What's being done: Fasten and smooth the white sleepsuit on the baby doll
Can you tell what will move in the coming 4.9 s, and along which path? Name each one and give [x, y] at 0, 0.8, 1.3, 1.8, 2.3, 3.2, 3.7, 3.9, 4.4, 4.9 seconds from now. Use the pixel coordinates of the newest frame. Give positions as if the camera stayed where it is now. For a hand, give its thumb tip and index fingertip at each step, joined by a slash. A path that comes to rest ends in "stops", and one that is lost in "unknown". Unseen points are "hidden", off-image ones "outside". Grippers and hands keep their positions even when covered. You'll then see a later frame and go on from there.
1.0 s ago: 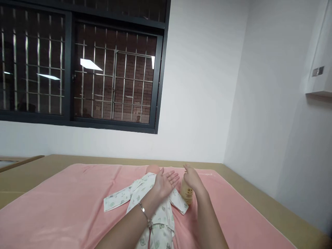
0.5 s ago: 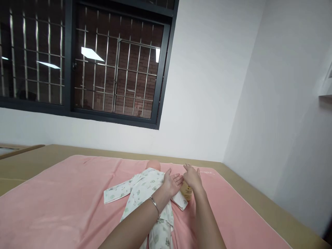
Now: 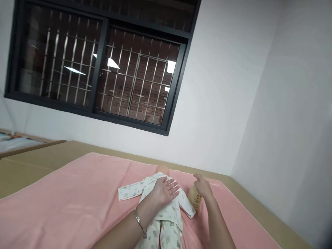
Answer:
left hand: [168, 177]/[173, 178] [152, 163]/[165, 165] [159, 164]/[173, 167] [164, 177]/[174, 182] [150, 162]/[160, 162] [141, 157]/[152, 154] [158, 168]/[168, 166] [153, 164]/[161, 162] [158, 167]/[163, 166] [155, 164]/[163, 166]
right hand: [197, 183]/[193, 173] [138, 208]/[143, 178] [170, 182]/[175, 163] [161, 184]/[161, 167] [142, 210]/[150, 177] [138, 213]/[149, 177] [160, 183]/[161, 167] [154, 188]/[157, 168] [158, 184]/[158, 170] [154, 185]/[156, 170]

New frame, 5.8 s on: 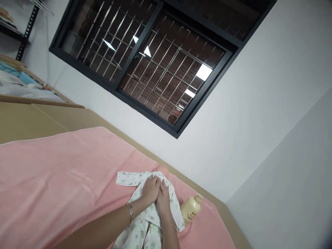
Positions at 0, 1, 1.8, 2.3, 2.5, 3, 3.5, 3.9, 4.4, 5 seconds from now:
right hand: [159, 183]/[157, 177] [159, 189]/[161, 180] [164, 184]/[164, 183] [163, 184]/[162, 179] [164, 184]/[162, 186] [163, 184]/[163, 181] [164, 184]/[163, 179] [163, 184]/[164, 182] [164, 185]/[165, 186] [163, 183]/[163, 185]

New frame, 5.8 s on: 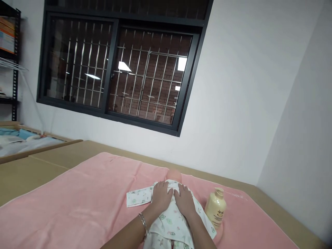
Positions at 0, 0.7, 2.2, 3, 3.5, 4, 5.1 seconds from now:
left hand: [170, 187]/[169, 184] [170, 188]/[171, 183] [169, 188]/[168, 183] [169, 189]/[170, 191] [169, 190]/[171, 188] [169, 190]/[171, 191] [169, 190]/[173, 185]
right hand: [176, 189]/[178, 184] [176, 190]/[178, 186] [177, 190]/[178, 184] [177, 191]/[178, 191] [176, 190]/[177, 187] [177, 190]/[178, 192] [178, 191]/[175, 184]

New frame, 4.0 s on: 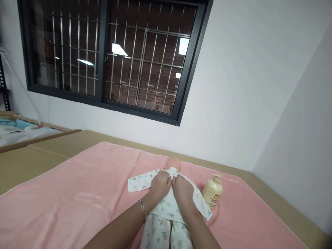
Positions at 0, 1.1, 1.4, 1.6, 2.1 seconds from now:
left hand: [169, 176]/[171, 177] [169, 176]/[172, 172] [169, 176]/[168, 170] stops
right hand: [176, 176]/[177, 178] [177, 177]/[175, 170] [178, 177]/[177, 171] [178, 176]/[176, 171] [174, 176]/[175, 167]

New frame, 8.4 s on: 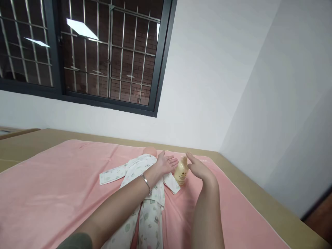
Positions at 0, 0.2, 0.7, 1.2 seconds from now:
left hand: [166, 151]/[174, 156] [168, 152]/[176, 157] [158, 157]/[168, 162] [127, 147]/[140, 146]
right hand: [189, 164]/[186, 152] [184, 162]/[181, 151] [183, 161]/[180, 153] [179, 161]/[182, 152]

